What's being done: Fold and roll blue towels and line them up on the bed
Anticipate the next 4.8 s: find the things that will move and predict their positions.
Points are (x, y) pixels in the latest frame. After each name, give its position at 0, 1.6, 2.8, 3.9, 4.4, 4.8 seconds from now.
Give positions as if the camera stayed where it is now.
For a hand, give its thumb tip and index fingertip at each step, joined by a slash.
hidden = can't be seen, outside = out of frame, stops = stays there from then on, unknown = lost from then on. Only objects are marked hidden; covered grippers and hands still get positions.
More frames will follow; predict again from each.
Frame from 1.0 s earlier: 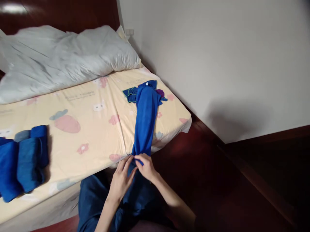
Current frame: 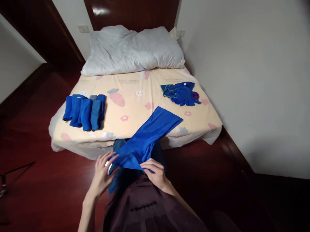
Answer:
blue microfiber towel: (145, 140) (123, 140) (146, 120) (140, 115) (141, 114) (144, 118)
left hand: (117, 165)/(120, 156) (47, 139)/(48, 138) (110, 105)/(110, 106) (116, 132)/(120, 129) (114, 129)/(116, 127) (113, 133)/(117, 131)
right hand: (144, 167)/(140, 167) (186, 115)/(185, 115) (179, 105)/(180, 106) (176, 117)/(174, 114) (180, 122)/(177, 122) (182, 126)/(179, 126)

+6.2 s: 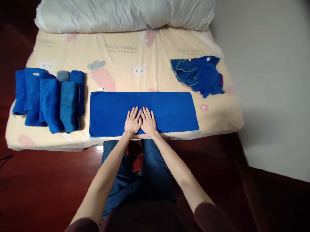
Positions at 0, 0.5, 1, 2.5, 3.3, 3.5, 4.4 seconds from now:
left hand: (142, 119)/(142, 110) (108, 122)/(104, 113) (104, 151)/(98, 141) (142, 97)/(145, 96) (148, 94)/(147, 93) (146, 92)/(145, 91) (145, 87)/(146, 86)
right hand: (140, 119)/(139, 110) (172, 115)/(176, 107) (188, 126)/(190, 120) (148, 133)/(146, 135) (150, 132)/(147, 133) (148, 131)/(145, 132) (149, 133)/(145, 136)

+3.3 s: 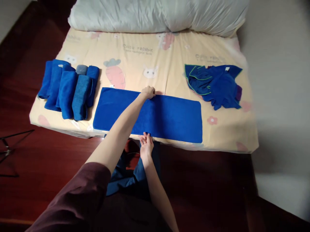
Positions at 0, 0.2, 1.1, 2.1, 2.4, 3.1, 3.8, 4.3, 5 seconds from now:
blue microfiber towel: (150, 115) (148, 114) (147, 113) hidden hidden (115, 183) (136, 93) (138, 107) (138, 116)
left hand: (154, 96)/(154, 95) (153, 94)/(153, 93) (152, 89)/(154, 88) unknown

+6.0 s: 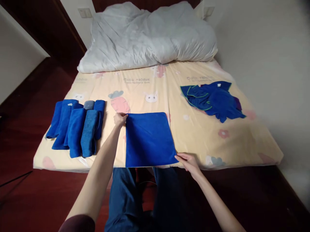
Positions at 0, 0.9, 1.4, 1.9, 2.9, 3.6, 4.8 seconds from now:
left hand: (128, 115)/(126, 115) (130, 114)/(129, 112) (144, 121)/(142, 114) (148, 136)/(149, 126) (126, 169)/(128, 158) (129, 160)/(135, 154) (127, 158)/(128, 160)
right hand: (176, 156)/(175, 155) (165, 112)/(166, 111) (155, 123)/(155, 115) (153, 133)/(152, 123) (179, 163)/(176, 153) (177, 159)/(171, 151) (177, 155)/(177, 158)

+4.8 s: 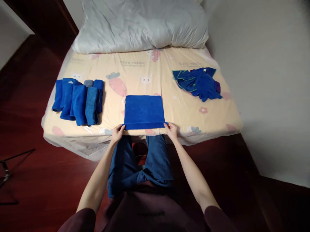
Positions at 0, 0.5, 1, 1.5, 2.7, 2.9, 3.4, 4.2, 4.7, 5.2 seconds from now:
left hand: (125, 125)/(125, 128) (125, 122)/(125, 126) (126, 121)/(126, 123) (125, 121)/(125, 122) (127, 130)/(131, 122) (125, 127)/(131, 120) (123, 128)/(129, 122) (123, 124)/(124, 124) (124, 123)/(124, 124) (124, 124)/(123, 122)
right hand: (164, 124)/(164, 127) (163, 120)/(166, 126) (162, 120)/(166, 125) (162, 119)/(166, 125) (161, 130)/(157, 123) (162, 126)/(157, 120) (166, 126)/(159, 121) (163, 122)/(164, 126) stops

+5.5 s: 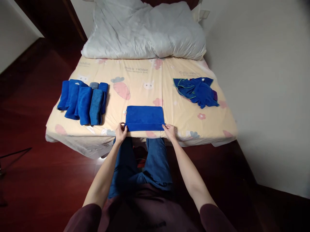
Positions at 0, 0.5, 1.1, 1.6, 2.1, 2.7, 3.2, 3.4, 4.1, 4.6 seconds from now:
left hand: (127, 126)/(125, 124) (126, 126)/(125, 124) (127, 127)/(129, 126) (129, 132)/(129, 124) (124, 130)/(129, 124) (125, 125)/(124, 124) (125, 126)/(124, 125) stops
right hand: (162, 124)/(164, 128) (163, 125)/(164, 128) (164, 126)/(163, 125) (163, 131)/(161, 124) (165, 129)/(162, 124) stops

